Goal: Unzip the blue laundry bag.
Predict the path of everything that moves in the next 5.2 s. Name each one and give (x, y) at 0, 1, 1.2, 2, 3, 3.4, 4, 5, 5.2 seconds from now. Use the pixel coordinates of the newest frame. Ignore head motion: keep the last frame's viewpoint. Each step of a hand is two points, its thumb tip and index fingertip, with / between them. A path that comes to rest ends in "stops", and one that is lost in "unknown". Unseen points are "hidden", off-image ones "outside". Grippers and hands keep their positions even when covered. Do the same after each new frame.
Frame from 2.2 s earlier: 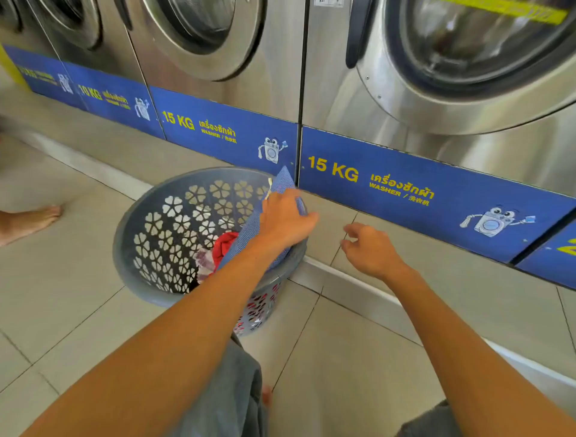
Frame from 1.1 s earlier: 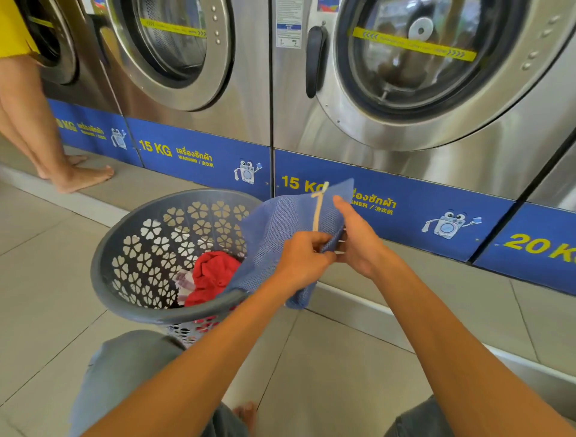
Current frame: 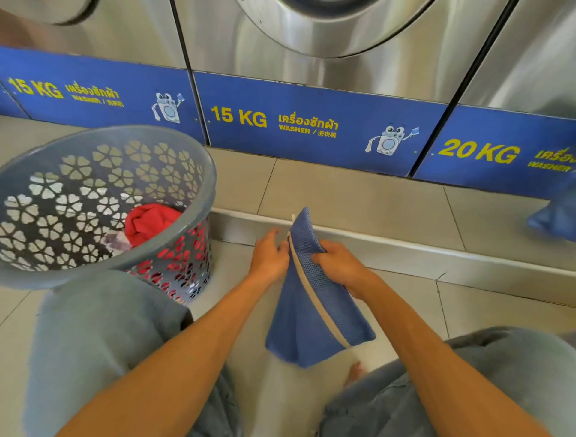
blue mesh laundry bag: (311, 305) (302, 297) (303, 294) (304, 269) (284, 281) (289, 273) (286, 277) (278, 270) (277, 276)
left hand: (286, 240)/(281, 234) (302, 247)/(302, 244) (302, 251)/(302, 248) (272, 322)/(276, 323) (271, 255)/(272, 258) (247, 260)/(252, 263) (252, 273)/(265, 266) (265, 274)/(263, 269) (264, 271)/(268, 270)
right hand: (316, 259)/(299, 253) (307, 234)/(308, 242) (308, 235)/(311, 243) (313, 202)/(314, 214) (262, 242)/(274, 240) (307, 247)/(311, 242) (288, 263)/(305, 245) (274, 254)/(273, 246) (280, 271)/(285, 266)

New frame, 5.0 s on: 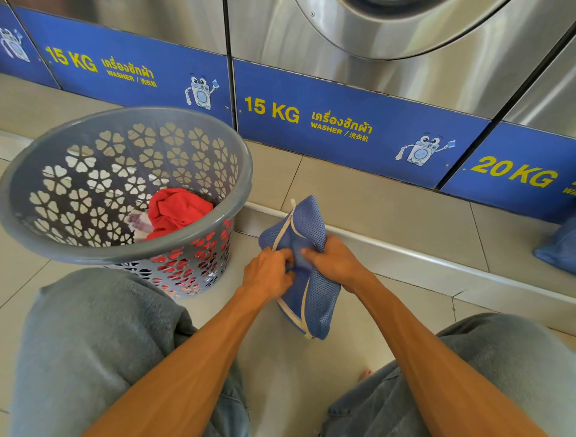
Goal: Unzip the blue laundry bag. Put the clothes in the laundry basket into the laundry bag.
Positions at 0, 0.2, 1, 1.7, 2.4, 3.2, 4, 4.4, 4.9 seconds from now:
blue mesh laundry bag: (304, 270) (303, 276) (308, 278) (303, 284) (275, 271) (282, 264) (302, 286) (304, 290) (305, 293)
red garment: (178, 213) (178, 213) (178, 213) (178, 213) (178, 213) (186, 222) (221, 160) (228, 200) (224, 150)
left hand: (291, 272)/(289, 267) (290, 270)/(293, 269) (268, 268)/(278, 264) (273, 267)/(290, 250) (224, 164)/(221, 162) (202, 221)/(203, 210) (210, 157)/(219, 148) (241, 199)/(239, 201) (222, 144)/(227, 139)
right hand: (303, 254)/(301, 246) (306, 272)/(311, 267) (353, 267)/(355, 268) (320, 261)/(325, 259) (294, 230)/(296, 236) (299, 229)/(299, 237) (320, 248)/(318, 253) (322, 246)/(320, 253) (325, 251)/(322, 255)

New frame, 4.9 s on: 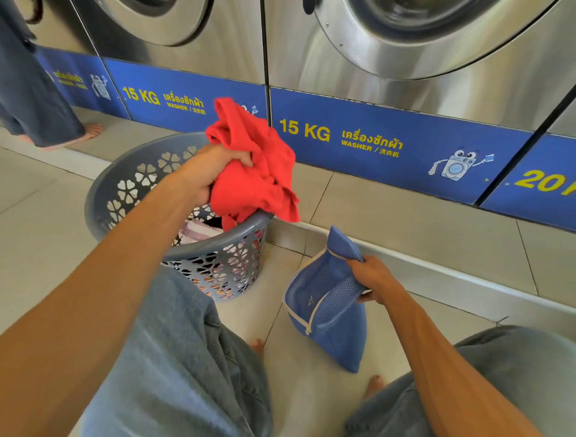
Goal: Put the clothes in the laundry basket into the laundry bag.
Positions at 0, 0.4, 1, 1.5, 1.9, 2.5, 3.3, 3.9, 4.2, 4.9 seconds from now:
blue mesh laundry bag: (328, 302) (330, 308) (345, 341) (343, 348) (378, 352) (317, 336) (328, 312) (338, 297) (341, 303) (314, 289)
red garment: (254, 167) (286, 190) (337, 285) (343, 291) (338, 299) (318, 287) (311, 288) (333, 276) (334, 287) (304, 282)
left hand: (253, 162)/(258, 157) (261, 179)/(291, 176) (318, 270)/(331, 269) (329, 276)/(325, 269) (327, 282)/(336, 281) (303, 280)/(289, 270) (305, 284)/(296, 281) (326, 281)/(324, 262) (331, 294)/(330, 270) (249, 198)/(260, 193)
right hand: (349, 262)/(346, 266) (355, 268)/(347, 265) (355, 267)/(347, 265) (373, 264)/(359, 256) (342, 257)/(334, 255) (347, 253)/(339, 257) (353, 258)/(345, 263) (382, 249)/(380, 257) (353, 272)/(360, 270) (335, 250)/(334, 243)

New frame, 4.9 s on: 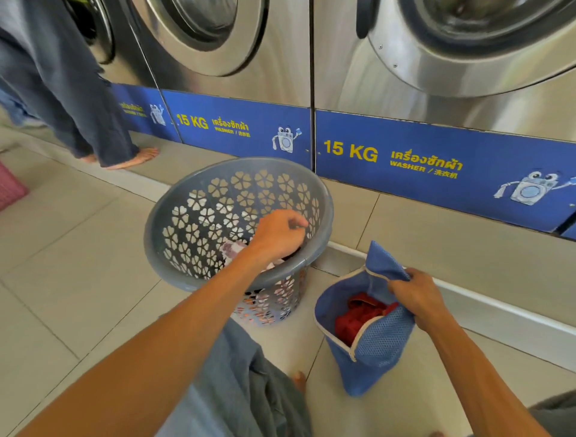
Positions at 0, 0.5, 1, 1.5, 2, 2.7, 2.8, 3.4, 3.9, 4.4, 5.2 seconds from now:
blue mesh laundry bag: (367, 329) (356, 315) (352, 312) (365, 320) (380, 355) (394, 338) (392, 336) (385, 340) (381, 335) (373, 331) (378, 333)
pink and white striped towel: (236, 251) (236, 251) (249, 256) (284, 216) (391, 277) (385, 311) (379, 313) (363, 320) stops
black garment: (272, 248) (272, 248) (272, 248) (272, 248) (272, 248) (272, 248) (272, 248) (272, 248) (272, 248) (272, 248) (263, 231)
left hand: (299, 230)/(311, 225) (285, 268)/(287, 261) (287, 265)/(285, 262) (276, 210)/(279, 195) (378, 267)/(372, 249) (371, 312)/(370, 295) (367, 314)/(362, 296) (374, 265)/(382, 229) (310, 228)/(301, 234) (284, 287)/(286, 254) (262, 223)/(259, 216)
right hand: (391, 286)/(389, 279) (368, 273)/(368, 266) (362, 271)/(361, 265) (382, 282)/(379, 278) (410, 276)/(412, 287) (424, 273)/(412, 286) (423, 276)/(413, 289) (413, 275)/(418, 254) (400, 284)/(399, 249) (390, 287)/(386, 250) (398, 285)/(398, 249)

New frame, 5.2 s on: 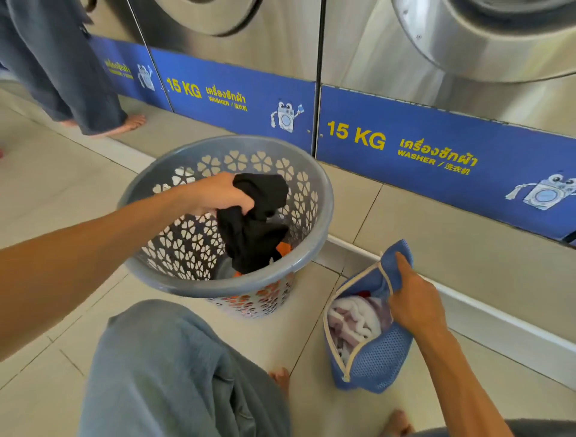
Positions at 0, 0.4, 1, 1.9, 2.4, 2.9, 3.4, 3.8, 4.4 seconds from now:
blue mesh laundry bag: (371, 341) (371, 350) (374, 351) hidden hidden (389, 368) (385, 364) (388, 361) (388, 355)
black garment: (252, 221) (322, 179) (320, 256) (385, 303) (426, 332) (371, 313) (400, 335) (360, 309) (377, 306)
left hand: (251, 213)/(248, 204) (300, 181)/(317, 169) (329, 264)/(306, 251) unknown
right hand: (397, 291)/(400, 252) (403, 298)/(412, 259) (408, 301)/(418, 261) unknown

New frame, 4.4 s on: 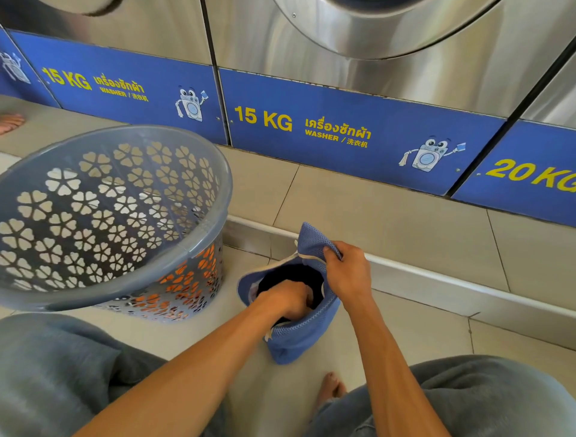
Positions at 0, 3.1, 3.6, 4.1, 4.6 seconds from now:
blue mesh laundry bag: (299, 323) (272, 302) (269, 300) (274, 309) (282, 327)
black garment: (292, 279) (267, 294) stops
orange garment: (176, 284) hidden hidden (127, 192) (224, 230)
right hand: (331, 248)/(321, 254) (289, 278)/(285, 247) (287, 276)/(282, 238) (287, 287)/(288, 249) (300, 290)/(308, 254)

